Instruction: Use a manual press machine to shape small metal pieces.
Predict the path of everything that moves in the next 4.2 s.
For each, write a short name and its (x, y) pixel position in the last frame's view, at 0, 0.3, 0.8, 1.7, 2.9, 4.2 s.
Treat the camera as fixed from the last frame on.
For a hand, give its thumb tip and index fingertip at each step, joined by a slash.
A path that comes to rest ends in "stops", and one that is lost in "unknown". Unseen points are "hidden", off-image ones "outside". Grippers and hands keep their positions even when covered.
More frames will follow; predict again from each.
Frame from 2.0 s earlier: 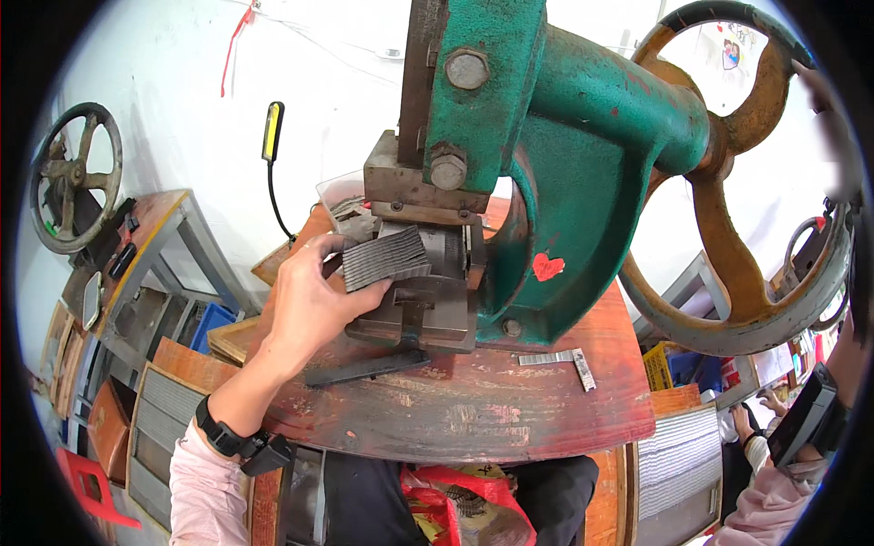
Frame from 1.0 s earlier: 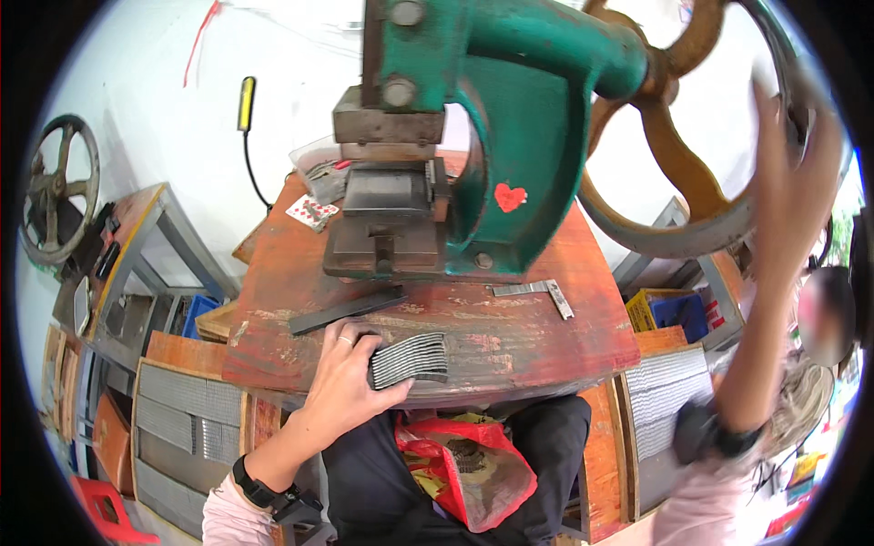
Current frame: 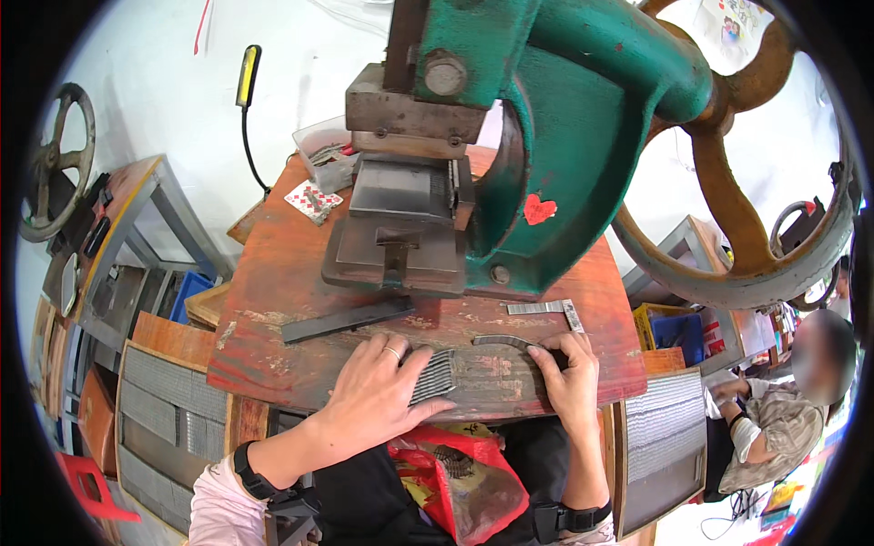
stack of curved metal strips: (432, 377) (440, 376) (435, 428) (474, 456) (194, 419) hidden
left hand: (443, 407)/(424, 354) (450, 401)/(431, 354) (404, 385)/(458, 383) (456, 418)/(496, 428) (192, 432)/(184, 422) (192, 442)/(181, 424)
right hand: (535, 350)/(546, 349) (536, 347)/(550, 345) (531, 339)/(546, 342) (527, 338)/(538, 337) (555, 335)/(566, 340) (549, 343)/(555, 339)

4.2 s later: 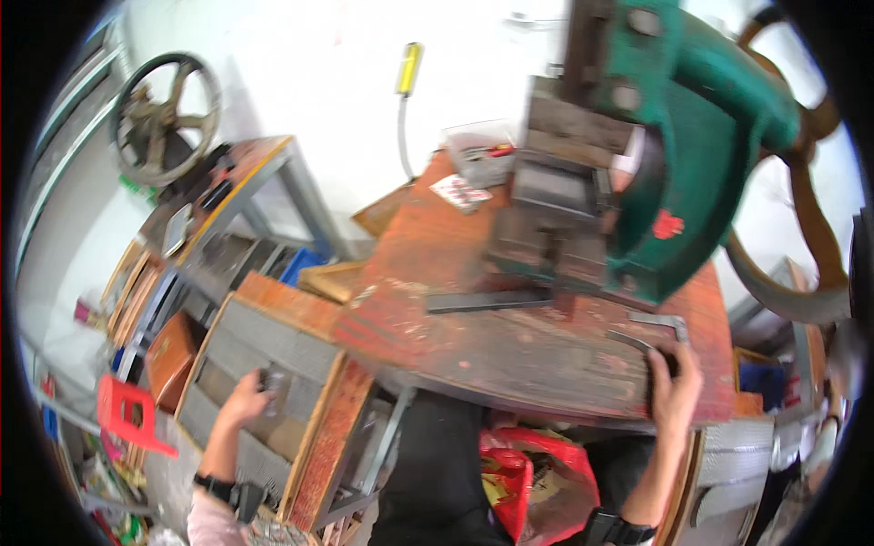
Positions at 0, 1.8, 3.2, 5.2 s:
stack of ribbed metal strips: (273, 390) (572, 317) (562, 170) (562, 170)
flat black bar: (488, 300) (488, 300) (541, 189) (529, 191)
left hand: (277, 396)/(270, 378) (529, 342)/(549, 274) (529, 188)/(508, 162) (539, 194)/(503, 181)
right hand: (657, 356)/(662, 353) (569, 347)/(616, 276) (617, 258)/(651, 206) unknown

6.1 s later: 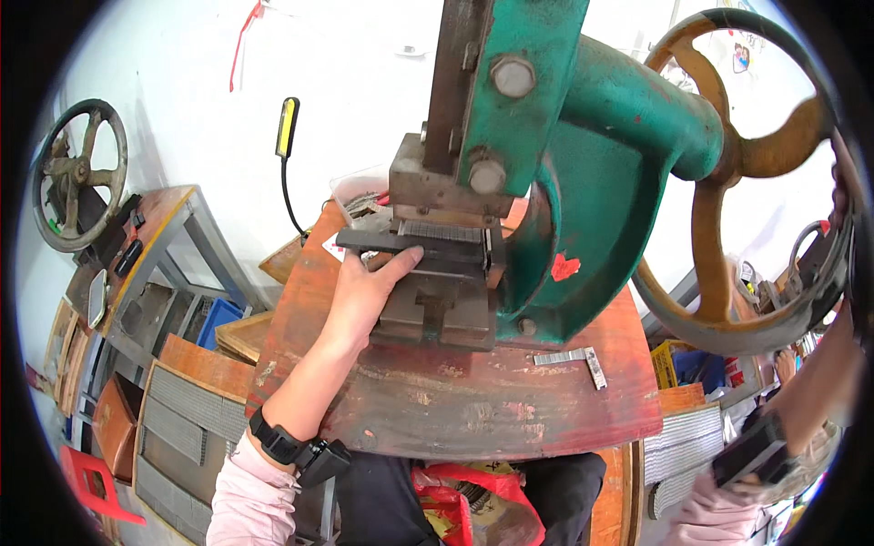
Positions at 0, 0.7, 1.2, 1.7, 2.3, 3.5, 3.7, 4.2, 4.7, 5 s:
stack of ribbed metal strips: (441, 232) (441, 232) (441, 232) (461, 254) (454, 252) hidden hidden (223, 453) stops
flat black bar: (410, 246) (425, 247) (406, 350) stops
large yellow-spoked press handwheel: (732, 161) (735, 157) (735, 159) (729, 158) (724, 157) (698, 291) stops
left hand: (416, 252)/(394, 242) (407, 264)/(370, 221) (404, 365)/(394, 304) (458, 291)/(448, 244) (453, 282)/(438, 239) (483, 519)/(489, 507) (361, 484)/(359, 472) (235, 458)/(229, 451) (245, 469)/(232, 446) (245, 468)/(233, 441)
right hand: (835, 154)/(835, 193) (817, 108)/(825, 133) (809, 98)/(821, 122) unknown

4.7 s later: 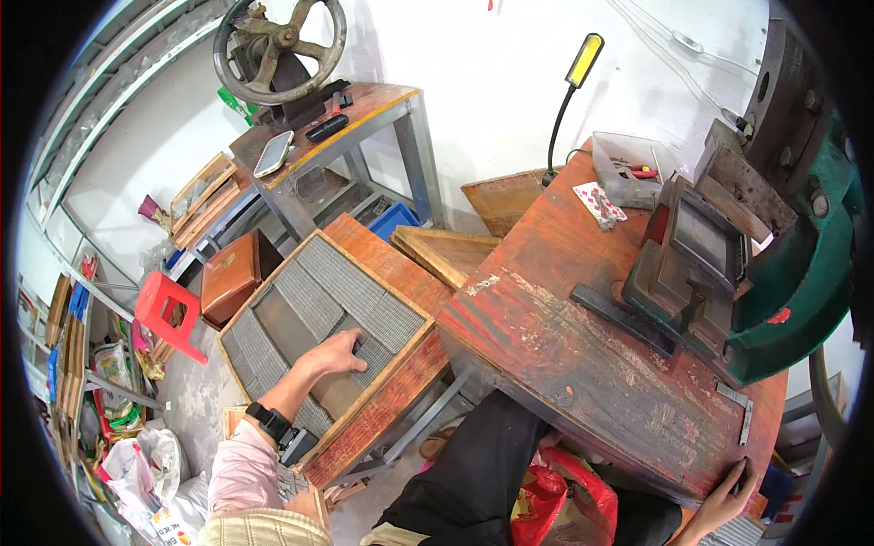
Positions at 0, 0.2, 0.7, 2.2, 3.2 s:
stack of ribbed metal strips: (355, 344) (355, 342) (364, 346) hidden (317, 395)
left hand: (363, 366)/(361, 339) (365, 365)/(366, 335) (367, 366)/(367, 332) (397, 276)/(379, 234) (140, 526)/(147, 457)
right hand: (743, 466)/(749, 459) (742, 464)/(747, 458) (742, 459)/(746, 456) (726, 453)/(733, 453) (739, 448)/(748, 448)

